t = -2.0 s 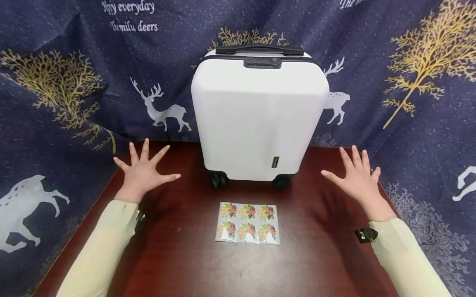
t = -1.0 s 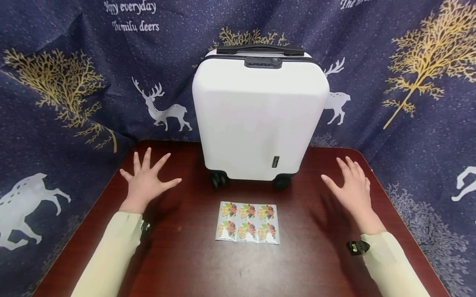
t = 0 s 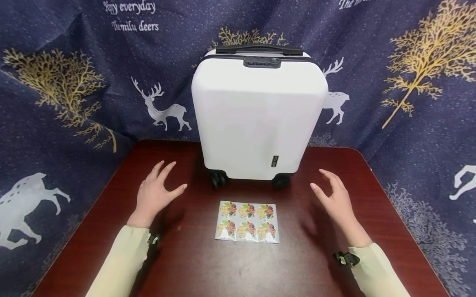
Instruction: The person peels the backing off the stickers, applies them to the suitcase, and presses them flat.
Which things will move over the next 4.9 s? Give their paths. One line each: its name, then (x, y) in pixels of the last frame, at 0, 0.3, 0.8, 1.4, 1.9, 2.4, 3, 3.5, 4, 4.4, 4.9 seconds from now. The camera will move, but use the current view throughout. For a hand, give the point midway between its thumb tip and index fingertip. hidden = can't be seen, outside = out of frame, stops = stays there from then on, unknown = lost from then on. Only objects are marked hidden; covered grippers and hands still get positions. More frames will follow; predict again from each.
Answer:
left hand: (177, 174) (183, 178) (193, 186) (204, 191) (210, 196) (214, 199) (215, 201) (214, 200) (216, 198) (218, 199) (222, 202)
right hand: (316, 178) (306, 183) (288, 189) (270, 192) (258, 196) (249, 202) (241, 204) (236, 205) (235, 208) (236, 208) (237, 203)

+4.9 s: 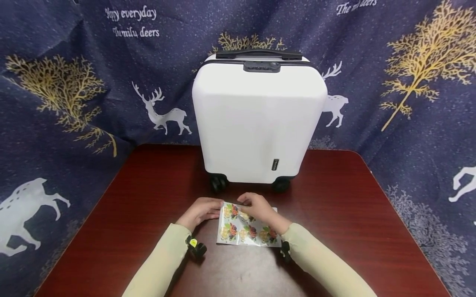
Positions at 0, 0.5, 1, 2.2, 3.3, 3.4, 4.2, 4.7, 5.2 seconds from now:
right hand: (237, 206) (232, 206) (228, 205) (225, 205) stops

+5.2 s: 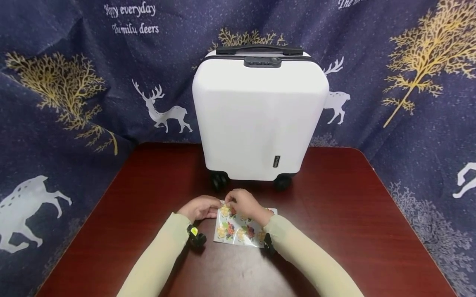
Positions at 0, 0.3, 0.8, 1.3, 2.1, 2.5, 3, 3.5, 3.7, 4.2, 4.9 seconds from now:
colorful fruit sticker: (228, 211) (228, 211) (228, 209) (229, 204) (230, 194) (229, 184) (228, 173) (227, 159) (226, 153) (224, 146) (222, 129)
right hand: (226, 205) (225, 204) (225, 203) (228, 199) (231, 188) (233, 179) (232, 167) (232, 154) (232, 149) (230, 141) (229, 124)

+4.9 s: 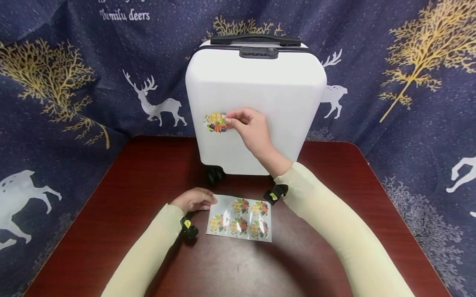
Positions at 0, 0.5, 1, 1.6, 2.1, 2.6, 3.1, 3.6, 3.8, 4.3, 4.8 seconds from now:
colorful fruit sticker: (216, 123) (216, 116) (218, 114) stops
right hand: (224, 118) (224, 113) (224, 111) (223, 110) (224, 110) stops

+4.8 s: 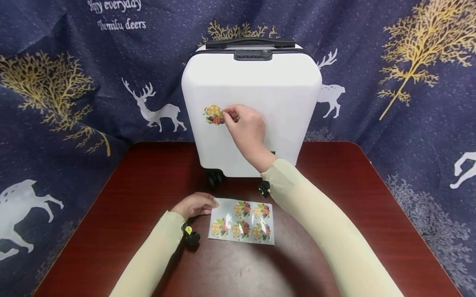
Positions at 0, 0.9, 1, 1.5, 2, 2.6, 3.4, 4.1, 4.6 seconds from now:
left hand: (217, 206) (217, 206) (217, 205) (216, 206) (216, 207) (216, 206) (216, 206) (225, 205) (232, 210)
right hand: (223, 111) (237, 131) (238, 135) (240, 158) (241, 180) (236, 191) (240, 207) stops

